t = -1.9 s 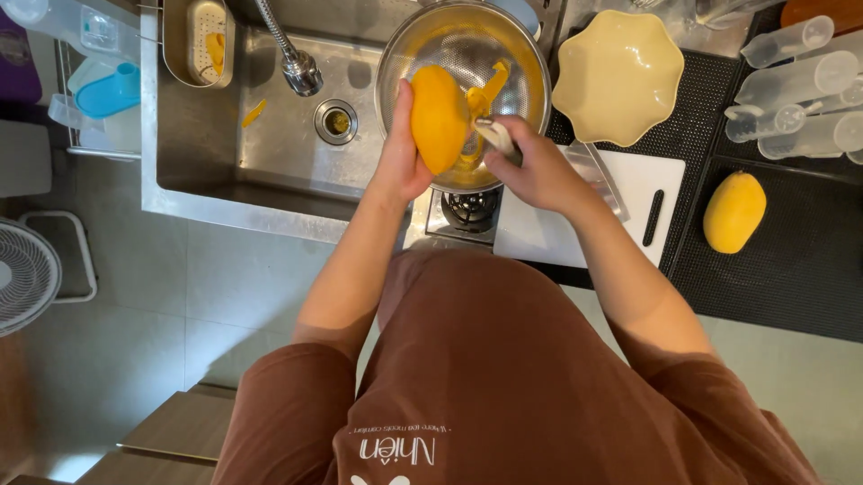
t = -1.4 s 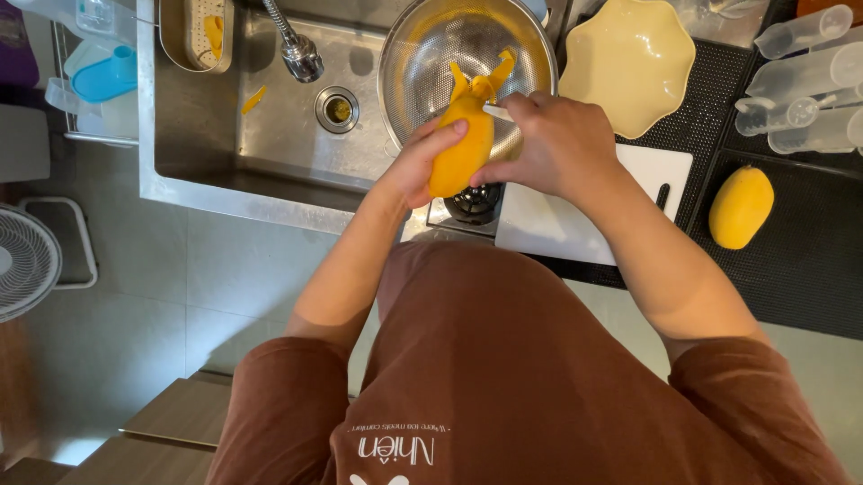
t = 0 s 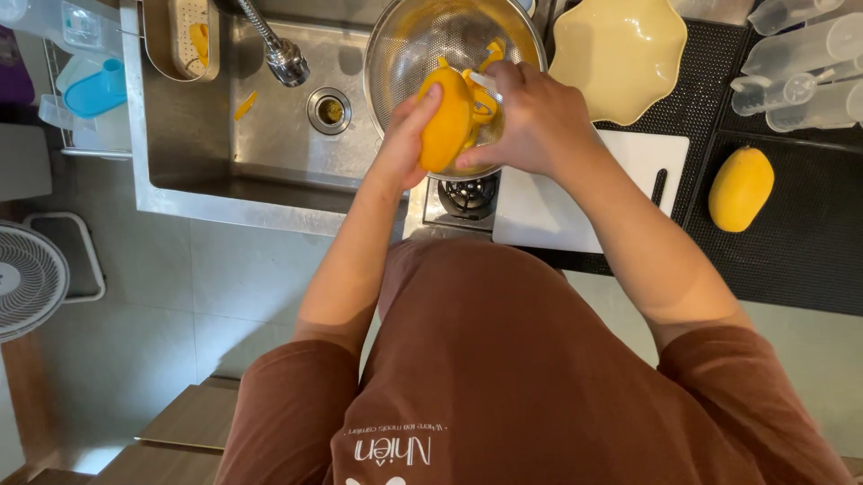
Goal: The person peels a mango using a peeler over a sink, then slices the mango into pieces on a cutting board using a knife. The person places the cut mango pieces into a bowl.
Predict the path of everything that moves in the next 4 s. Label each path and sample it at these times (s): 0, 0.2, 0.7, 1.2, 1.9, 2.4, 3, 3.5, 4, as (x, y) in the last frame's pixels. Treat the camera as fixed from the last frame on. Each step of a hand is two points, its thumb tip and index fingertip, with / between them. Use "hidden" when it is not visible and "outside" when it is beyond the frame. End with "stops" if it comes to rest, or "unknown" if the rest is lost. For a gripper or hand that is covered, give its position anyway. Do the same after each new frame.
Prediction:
peeled mango: (444, 121) (451, 125) (427, 88) (444, 105) (462, 127) (449, 105) (448, 114) (436, 116) (431, 121)
white peeler with green handle: (487, 88) (476, 87) (460, 124) (500, 101) (491, 107) (474, 124) (500, 75) (490, 97) (499, 87)
left hand: (438, 88)/(456, 91) (451, 94)/(462, 97) (403, 49)/(418, 71) (406, 63)/(475, 72) (467, 104)/(475, 105) (432, 68)/(461, 79) (442, 77)/(464, 83) (421, 80)/(457, 85) (426, 86)/(442, 88)
right hand: (464, 165)/(491, 74) (464, 164)/(505, 97) (492, 144)/(483, 124) (466, 157)/(490, 77) (466, 172)/(514, 118) (463, 159)/(498, 119) (464, 126)/(495, 60) (455, 124)/(466, 87) (461, 122)/(492, 67)

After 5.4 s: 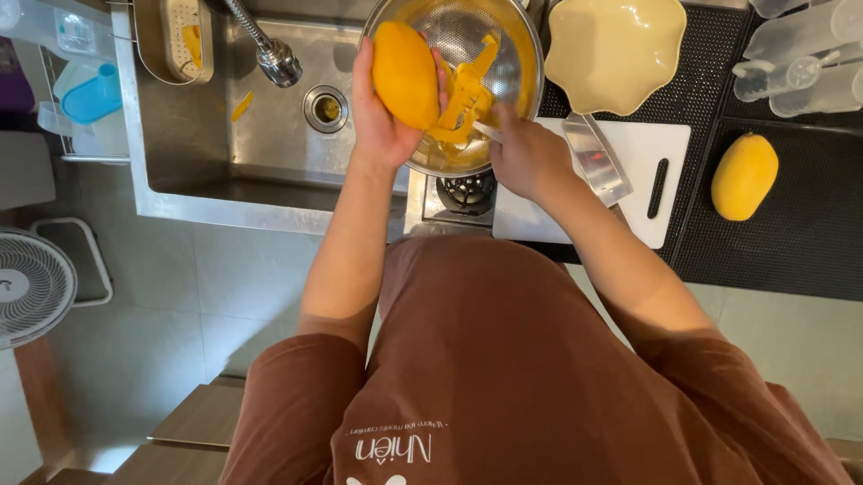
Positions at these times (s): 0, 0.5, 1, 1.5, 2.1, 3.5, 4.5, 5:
peeled mango: (406, 75) (506, 148) (575, 199) (578, 205) (576, 188) (584, 189) stops
white peeler with green handle: (488, 132) (639, 181) (650, 190) (660, 202) stops
cleaver knife with wooden handle: (599, 164) (599, 164) (599, 164) (607, 167) (621, 173) stops
left hand: (368, 41)/(421, 38) (522, 184)/(508, 123) (553, 219)/(585, 171) (554, 226)/(599, 176) (576, 197)/(614, 192) (467, 188)/(472, 171) (586, 182)/(602, 180) (547, 206)/(590, 171)
right hand: (495, 142)/(499, 117) (651, 207)/(662, 183) (653, 209)/(666, 199) (610, 226)/(629, 216) (607, 236)/(629, 227) (674, 197)/(699, 189) (704, 219)/(728, 214) (662, 199)/(658, 198)

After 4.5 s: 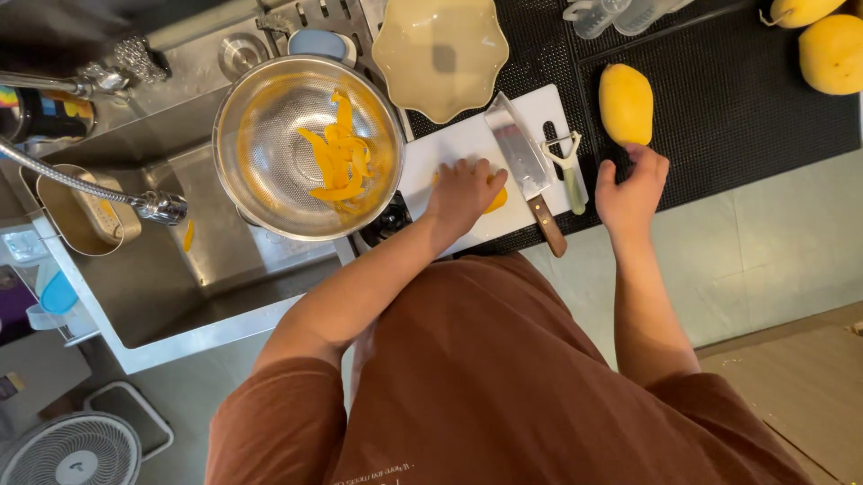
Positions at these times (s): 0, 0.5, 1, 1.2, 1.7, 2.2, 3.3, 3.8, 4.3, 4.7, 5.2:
peeled mango: (483, 193) (484, 188) (485, 190) (485, 177) (421, 209) (417, 209) (424, 205) (428, 205) (423, 207) (429, 208) (433, 214)
cleaver knife with wooden handle: (523, 159) (523, 159) (522, 151) (524, 152) (517, 169) (500, 205) (441, 264) (437, 267) (448, 260) (446, 257) (419, 249)
left hand: (486, 179)/(496, 173) (468, 213)/(487, 167) (469, 214)/(485, 167) (496, 210)/(477, 159) (385, 171)/(400, 178) (402, 181)/(426, 161) (403, 172)/(429, 162) (407, 177)/(427, 155) (396, 179)/(419, 154) (404, 181)/(424, 157) (409, 182)/(431, 155)
right hand: (611, 163)/(630, 149) (559, 165)/(557, 165) (536, 213)/(544, 190) (535, 207)/(547, 187) (526, 227)/(540, 202) (530, 257)/(521, 226) (485, 295)/(476, 267) (478, 298)/(472, 269) (487, 292)/(486, 264) (482, 286)/(484, 259) (463, 279)/(466, 250)

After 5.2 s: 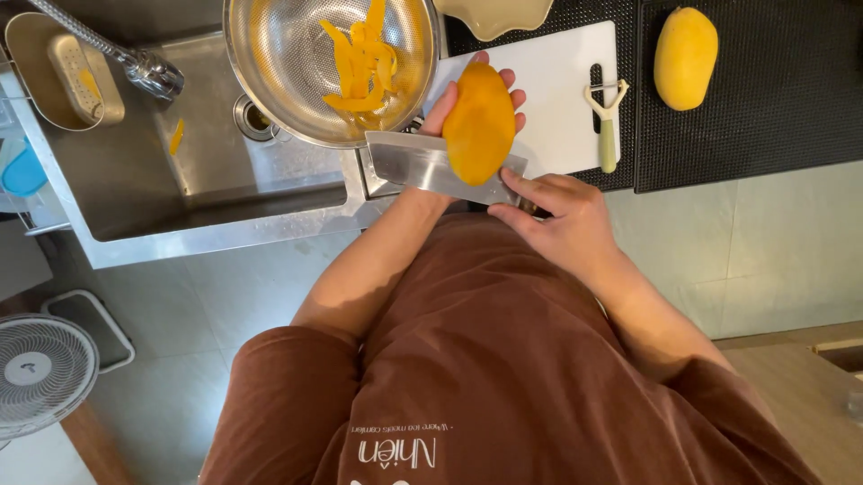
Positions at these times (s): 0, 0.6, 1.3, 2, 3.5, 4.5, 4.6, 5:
peeled mango: (479, 123) (465, 130) (466, 129) (472, 141) (512, 133) (549, 63) (570, 61) (553, 74)
cleaver knife with wooden handle: (448, 170) (487, 175) (497, 155) (513, 143) (549, 134) (572, 141) (585, 142) (587, 168)
mango cheek slice: hidden hidden hidden hidden (449, 179) (513, 141) (513, 141) (517, 126)
left hand: (455, 85)/(483, 60) (441, 81)/(469, 67) (445, 80)/(473, 63) (463, 98)/(500, 81) (454, 148)/(471, 160) (511, 92)/(548, 33) (543, 67)/(572, 35) (540, 148)/(515, 85)
right hand: (491, 208)/(503, 174) (513, 208)/(527, 177) (522, 193)/(536, 161) (531, 183)/(548, 149) (553, 161)/(572, 138) (573, 181)/(597, 159) (587, 186)/(612, 165) (599, 211)/(615, 191)

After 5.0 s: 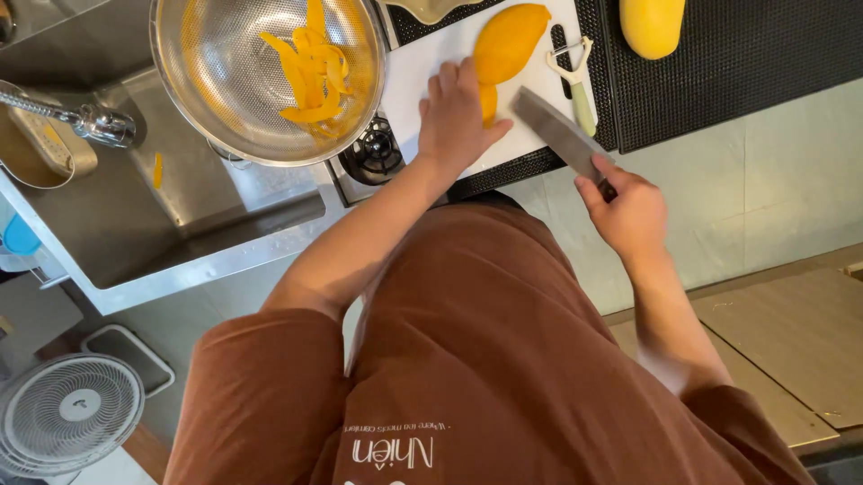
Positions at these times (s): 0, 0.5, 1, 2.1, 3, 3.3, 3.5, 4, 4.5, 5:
cleaver knife with wooden handle: (564, 137) (550, 151) (529, 149) (539, 145) (489, 123) (480, 105) (491, 117) (542, 143) (573, 160) (553, 159)
mango cheek slice: (484, 105) (476, 113) (458, 119) (453, 109) (457, 119) (458, 117) (459, 118) (452, 121) (446, 124) (446, 124)
small mango end piece: hidden hidden hidden hidden hidden hidden hidden (498, 96) (506, 114) (515, 130)
left hand: (511, 125)/(473, 63) (475, 148)/(457, 96) (457, 148)/(449, 95) (427, 128)/(448, 80) (455, 145)/(435, 108) (456, 146)/(436, 108) (450, 148)/(432, 111) (486, 119)/(486, 102) (491, 111)/(501, 107) (504, 145)/(497, 139)
right hand: (582, 182)/(597, 157) (580, 168)/(587, 185) (570, 166)/(589, 194) (577, 166)/(588, 199) (524, 173)/(525, 157) (517, 161)/(516, 146) (530, 167)/(532, 156) (577, 190)/(578, 178) (602, 204)/(601, 208) (576, 208)/(576, 197)

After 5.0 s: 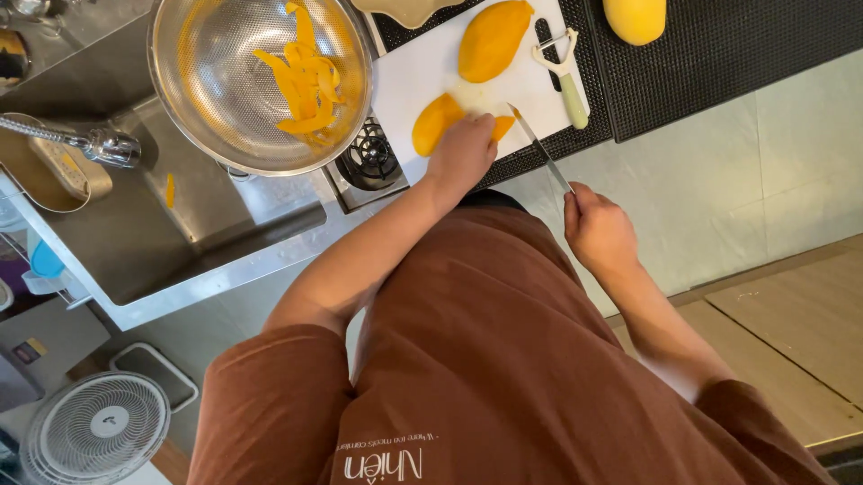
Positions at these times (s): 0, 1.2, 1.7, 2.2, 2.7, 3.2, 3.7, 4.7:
cleaver knife with wooden handle: (542, 152) (578, 155) (598, 157) (622, 147) (577, 161) (530, 154) (538, 142) (3, 176)
small mango end piece: (502, 127) hidden (479, 119) (479, 119) (481, 120) (483, 120) (482, 109) (49, 199)
left hand: (492, 142)/(486, 137) (497, 112)/(525, 101) (530, 119)/(537, 122) (539, 113)/(537, 115) (509, 140)/(511, 106) (455, 346)/(431, 300) (386, 172)/(355, 140) (159, 303)/(147, 296)
right hand: (568, 199)/(569, 188) (608, 206)/(613, 181) (620, 207)/(627, 189) (634, 192)/(641, 178) (596, 197)/(594, 189) (552, 174)/(557, 187) (567, 165)/(578, 178) (71, 197)/(95, 187)

